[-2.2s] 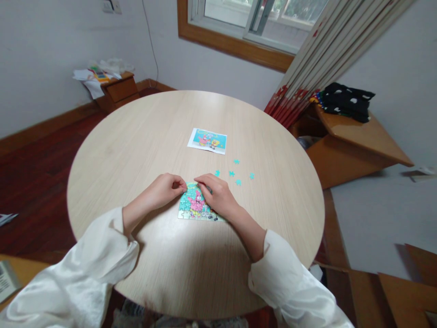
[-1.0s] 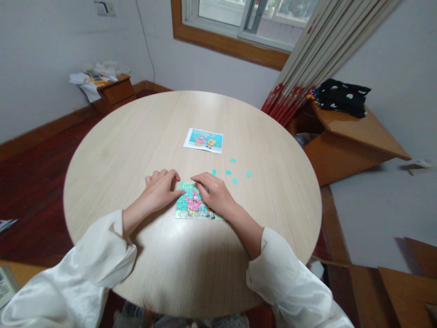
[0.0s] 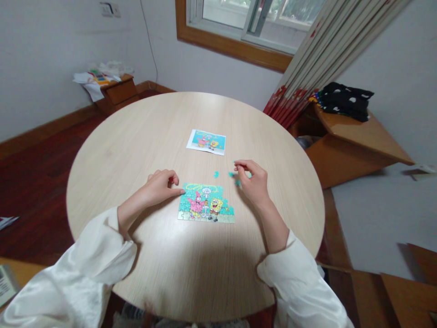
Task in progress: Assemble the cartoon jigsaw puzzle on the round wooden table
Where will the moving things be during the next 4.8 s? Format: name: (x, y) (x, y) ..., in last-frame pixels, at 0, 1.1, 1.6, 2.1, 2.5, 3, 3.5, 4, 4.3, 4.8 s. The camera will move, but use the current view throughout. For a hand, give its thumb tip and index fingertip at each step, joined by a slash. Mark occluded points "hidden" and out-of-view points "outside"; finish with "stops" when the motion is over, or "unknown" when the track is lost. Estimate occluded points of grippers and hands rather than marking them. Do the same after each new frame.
turquoise jigsaw piece: (216, 174) (223, 176) (232, 186) (238, 194) stops
turquoise jigsaw piece: (231, 174) (231, 174) (231, 174) (231, 174) (231, 174) (231, 174) (230, 176) (232, 176) (228, 181) (228, 184)
left hand: (183, 190)/(175, 187) (206, 208)/(212, 193) (210, 221)/(218, 207) (206, 206)/(208, 191) (207, 207)/(207, 192) (220, 215)/(221, 198) (219, 217)/(223, 202) (217, 218)/(224, 204) (216, 214)/(220, 201) (215, 213)/(220, 200)
right hand: (240, 167)/(232, 165) (222, 180)/(217, 175) (233, 183)/(230, 186) (238, 184)/(240, 188) (237, 183)/(236, 180) (234, 174)/(230, 170) (231, 179)/(230, 179) (229, 180)/(227, 178) (226, 179)/(229, 179) (225, 182)/(225, 182)

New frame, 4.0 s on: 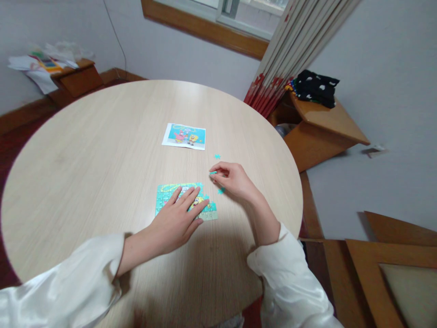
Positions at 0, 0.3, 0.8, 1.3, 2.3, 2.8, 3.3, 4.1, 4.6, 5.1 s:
turquoise jigsaw piece: (212, 173) (208, 180) (209, 182) (235, 164) (235, 165) (234, 165) (234, 165) (221, 173) (201, 191) (202, 191)
left hand: (201, 218)/(207, 202) (199, 215)/(204, 199) (199, 214)/(203, 199) (197, 213)/(200, 195) (194, 215)/(202, 199) (193, 215)/(201, 199) (193, 215)/(201, 199) (193, 216)/(201, 200) (194, 216)/(202, 199) (195, 215)/(200, 194)
right hand: (210, 176)/(209, 175) (206, 177)/(210, 176) (207, 179)/(207, 180) (237, 161)/(233, 162) (218, 156)/(215, 159) (242, 167)/(236, 168) (239, 168)/(232, 166) (220, 174)/(225, 174) (204, 192)/(203, 191) (208, 191)/(204, 189)

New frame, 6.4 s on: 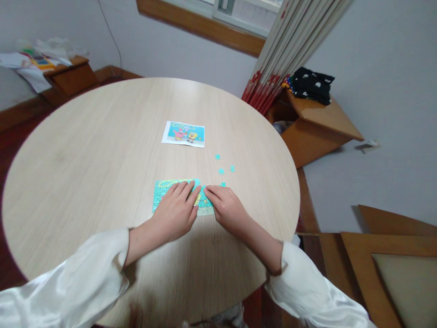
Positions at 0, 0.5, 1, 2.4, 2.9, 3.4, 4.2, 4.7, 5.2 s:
left hand: (196, 204)/(199, 188) (196, 204)/(197, 190) (196, 205)/(197, 191) (194, 206)/(202, 193) (194, 207)/(202, 194) stops
right hand: (211, 198)/(200, 193) (208, 193)/(200, 190) (206, 191)/(201, 188) (207, 185)/(202, 185) (210, 182)/(206, 183) (212, 190)/(210, 193) (212, 191)/(210, 190) (223, 173)/(218, 172) (220, 191)/(221, 186)

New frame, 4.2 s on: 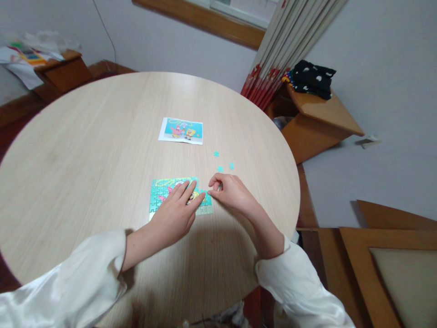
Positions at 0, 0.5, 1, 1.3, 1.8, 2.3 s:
right hand: (211, 190)/(210, 189) (222, 171)/(218, 170) (219, 189)/(220, 184) (219, 189)/(217, 183) (219, 188)/(216, 183) (242, 168)/(238, 170)

